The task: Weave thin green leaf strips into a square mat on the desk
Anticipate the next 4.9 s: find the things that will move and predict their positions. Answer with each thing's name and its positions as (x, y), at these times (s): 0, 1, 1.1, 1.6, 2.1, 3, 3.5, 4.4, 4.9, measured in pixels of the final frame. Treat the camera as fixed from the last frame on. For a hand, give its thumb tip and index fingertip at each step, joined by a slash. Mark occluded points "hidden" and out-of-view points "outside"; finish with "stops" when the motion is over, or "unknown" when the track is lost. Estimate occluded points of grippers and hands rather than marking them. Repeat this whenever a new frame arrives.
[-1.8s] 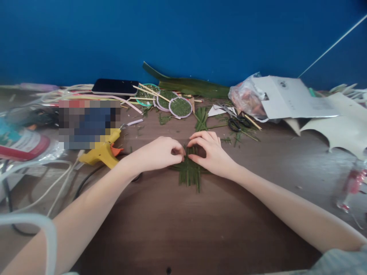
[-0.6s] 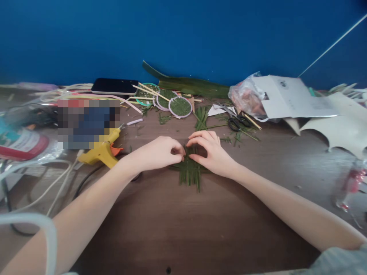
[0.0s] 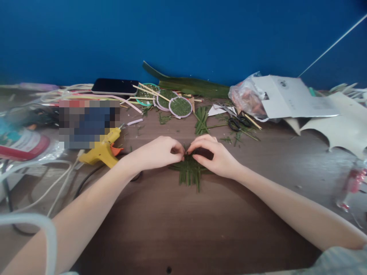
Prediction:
left hand: (180, 156)/(183, 161) (179, 157)/(187, 154) (178, 157)/(186, 152) (179, 158)/(184, 155) (182, 154)/(187, 156) (183, 156)/(184, 159) (183, 156)/(185, 159) stops
right hand: (196, 156)/(190, 153) (198, 150)/(198, 149) (197, 152)/(198, 151) (198, 155)/(199, 154) (198, 151)/(200, 150) (193, 153)/(191, 146) (193, 153)/(194, 147) (195, 150)/(196, 149) (196, 149)/(195, 151)

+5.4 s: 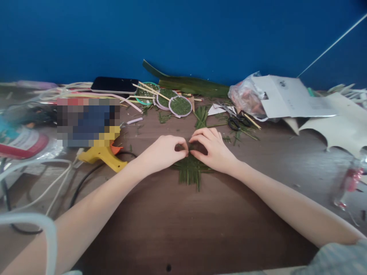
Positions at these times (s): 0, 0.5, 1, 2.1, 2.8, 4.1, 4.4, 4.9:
left hand: (186, 152)/(186, 155) (185, 152)/(186, 155) (185, 152)/(186, 155) (185, 152)/(186, 155) (185, 152)/(186, 155) (184, 157)/(190, 158) (187, 161)/(189, 151) (187, 160)/(186, 153)
right hand: (193, 151)/(191, 145) (195, 151)/(194, 146) (196, 149)/(195, 148) (197, 149)/(197, 153) (193, 153)/(193, 153) (197, 150)/(201, 149) (196, 153)/(204, 154) (195, 154)/(203, 154)

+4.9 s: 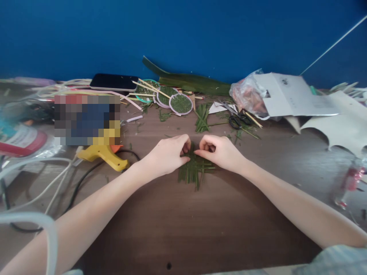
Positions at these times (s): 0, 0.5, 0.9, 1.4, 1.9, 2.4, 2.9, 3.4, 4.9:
left hand: (187, 159)/(187, 152) (188, 158)/(189, 154) (187, 159)/(189, 153) (187, 159)/(189, 153) (187, 158)/(189, 154) (188, 159)/(188, 152) (188, 158)/(189, 153) (193, 155)/(190, 155) (188, 150)/(188, 157)
right hand: (196, 153)/(204, 152) (196, 155)/(203, 151) (205, 159)/(203, 150) (202, 160)/(201, 150) (199, 160)/(199, 151) (200, 153)/(202, 150) (201, 152)/(211, 154) (193, 147)/(199, 155) (198, 150)/(197, 148)

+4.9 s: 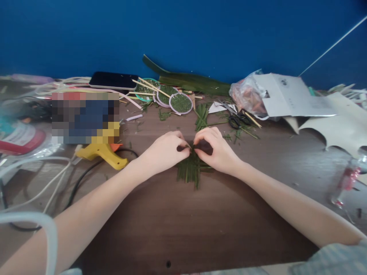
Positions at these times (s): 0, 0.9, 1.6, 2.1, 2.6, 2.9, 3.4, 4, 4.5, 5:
left hand: (188, 150)/(187, 156) (189, 157)/(190, 153) (186, 157)/(189, 154) (187, 156)/(189, 153) (191, 149)/(190, 152) (187, 151)/(191, 153) stops
right hand: (198, 149)/(197, 147) (196, 150)/(195, 149) (200, 145)/(206, 149) (197, 148)/(204, 151) (197, 145)/(196, 149) (198, 151)/(196, 148) (197, 152)/(196, 148) (197, 152)/(195, 149) (197, 152)/(197, 150) (196, 148)/(199, 149)

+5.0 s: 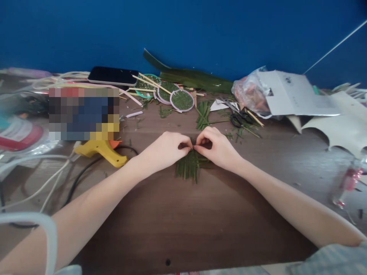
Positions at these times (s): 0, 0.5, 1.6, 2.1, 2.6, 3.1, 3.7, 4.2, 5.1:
left hand: (188, 149)/(191, 152) (188, 148)/(191, 152) (188, 153)/(193, 152) (188, 156)/(191, 148) (188, 153)/(190, 152) (185, 152)/(185, 148) (186, 152)/(186, 149) (186, 152)/(186, 150) (186, 157)/(186, 154)
right hand: (197, 146)/(201, 148) (196, 143)/(201, 144) (199, 148)/(204, 146) (202, 147)/(203, 148) (207, 145)/(204, 147) (201, 148)/(197, 147) (199, 151)/(196, 147) (199, 151)/(196, 148) (217, 129)/(214, 127)

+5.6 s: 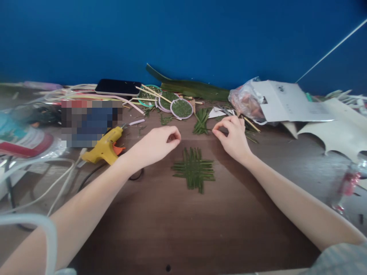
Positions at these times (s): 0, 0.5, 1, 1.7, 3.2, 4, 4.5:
thin green leaf strip: (211, 131) (193, 142) (202, 138) (203, 140) (199, 157) (195, 158) (194, 159)
left hand: (179, 141)/(178, 143) (184, 144)/(182, 151) (189, 162)/(184, 148) (188, 163)/(186, 150) (188, 163)/(192, 151) (187, 156)/(189, 153) (187, 160)/(187, 160)
right hand: (215, 130)/(214, 132) (202, 145)/(202, 144) (210, 140)/(214, 144) (211, 142)/(214, 146) (204, 158)/(208, 160) (200, 159)/(208, 159) (199, 160)/(208, 159)

